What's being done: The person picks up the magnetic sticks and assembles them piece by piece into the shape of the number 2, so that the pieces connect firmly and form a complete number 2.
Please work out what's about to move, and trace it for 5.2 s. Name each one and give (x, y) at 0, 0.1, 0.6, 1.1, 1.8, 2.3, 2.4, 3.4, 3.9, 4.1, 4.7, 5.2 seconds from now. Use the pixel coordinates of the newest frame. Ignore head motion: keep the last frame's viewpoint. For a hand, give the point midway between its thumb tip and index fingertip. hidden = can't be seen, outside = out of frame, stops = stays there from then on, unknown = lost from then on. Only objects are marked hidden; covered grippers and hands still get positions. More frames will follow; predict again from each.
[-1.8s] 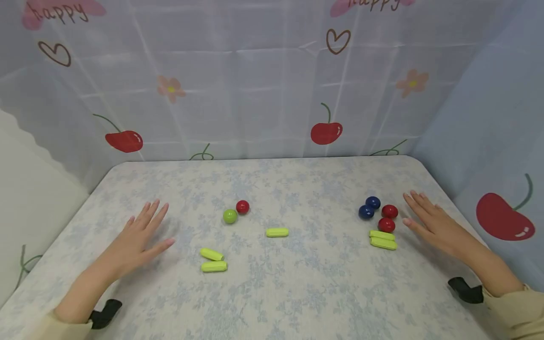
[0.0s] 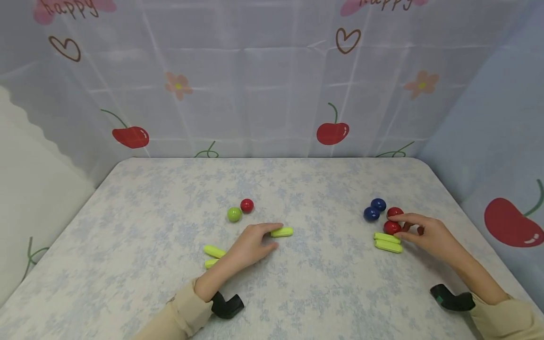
red magnetic ball: (392, 228) (392, 228) (393, 224) (375, 213) (312, 229) (303, 233) stops
green magnetic ball: (234, 214) (234, 214) (234, 214) (234, 214) (234, 214) (234, 214) (234, 214) (234, 214) (234, 214) (234, 214) (233, 215) (256, 230)
left hand: (283, 235) (282, 234) (281, 233) (280, 231) (281, 233) (281, 234) (282, 234) (282, 235) (260, 213) (238, 199) (240, 217) (261, 231)
right hand: (395, 228) (395, 228) (398, 224) (379, 214) (315, 226) (306, 229) (305, 229) (298, 232) stops

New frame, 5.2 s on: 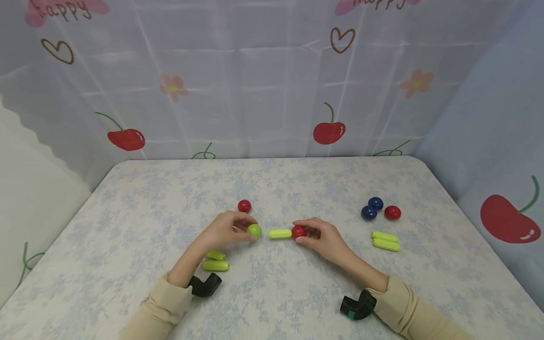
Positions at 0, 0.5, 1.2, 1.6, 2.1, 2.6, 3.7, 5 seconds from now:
yellow-green magnetic stick: (280, 233) (281, 233) (283, 223) stops
red magnetic ball: (298, 232) (298, 232) (301, 222) stops
green magnetic ball: (254, 231) (262, 234) (265, 222) (266, 221) (266, 221) (266, 220) (265, 220) hidden
yellow-green magnetic stick: (385, 236) (385, 236) (385, 236) (385, 236) (381, 236) (382, 235) (309, 237) (305, 236)
left hand: (258, 232) (266, 234) (270, 223) (271, 221) (270, 221) (270, 221) (270, 220) (289, 222)
right hand: (297, 232) (297, 232) (300, 221) (320, 217) (380, 230) (381, 234) (313, 228) (311, 225)

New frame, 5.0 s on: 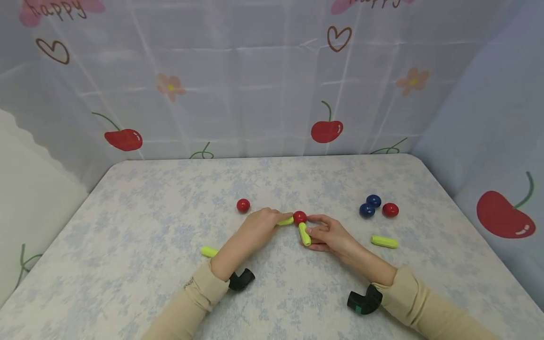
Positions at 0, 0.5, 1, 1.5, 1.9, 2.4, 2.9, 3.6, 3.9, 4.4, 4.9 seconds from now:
blue magnetic ball: (366, 211) (366, 211) (366, 211) (366, 210) (366, 210) (360, 211) (359, 211) (316, 250) (312, 252) (308, 252) (305, 252)
right hand: (310, 223) (309, 222) (309, 223) (350, 198) (370, 199) (364, 209) (362, 208) (319, 245) (313, 248) (312, 247) (309, 249)

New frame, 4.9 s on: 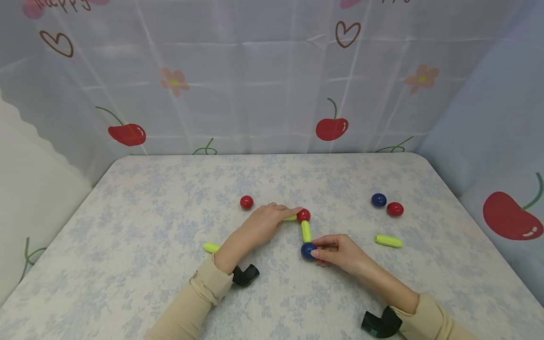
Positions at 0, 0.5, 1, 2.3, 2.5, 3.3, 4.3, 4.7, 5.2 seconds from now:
yellow-green magnetic stick: (212, 248) (212, 248) (212, 248) (282, 248) (285, 248) stops
left hand: (293, 214) (280, 209) (228, 236) (284, 250) (286, 249) (289, 250) (275, 232) (253, 202) (254, 206)
right hand: (313, 248) (313, 248) (313, 248) (313, 248) (313, 247) (305, 246) (295, 249) stops

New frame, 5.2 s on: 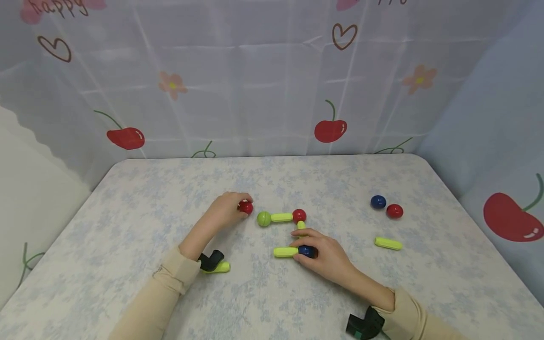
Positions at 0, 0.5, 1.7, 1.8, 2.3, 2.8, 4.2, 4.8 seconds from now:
red magnetic ball: (246, 207) (255, 234) (260, 250) (260, 250) (264, 251) stops
yellow-green magnetic stick: (219, 268) (219, 268) (219, 268) (219, 268) (219, 268) (219, 268) (217, 270) (244, 278)
left hand: (253, 209) (259, 237) (266, 252) (266, 252) (270, 253) (269, 252) (229, 272) (253, 262)

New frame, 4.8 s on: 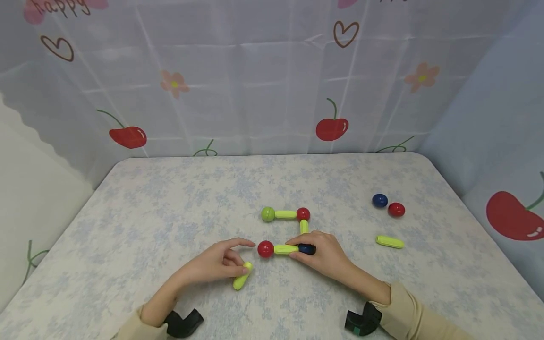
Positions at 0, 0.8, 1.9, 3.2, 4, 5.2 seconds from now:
yellow-green magnetic stick: (243, 276) (261, 272) (263, 270) (267, 266) stops
blue magnetic ball: (380, 200) (380, 200) (380, 201) (341, 216) (273, 289) (267, 286)
left hand: (254, 260) (268, 254) (268, 251) stops
right hand: (290, 250) (290, 250) (381, 194) (342, 217) (275, 284) (287, 278)

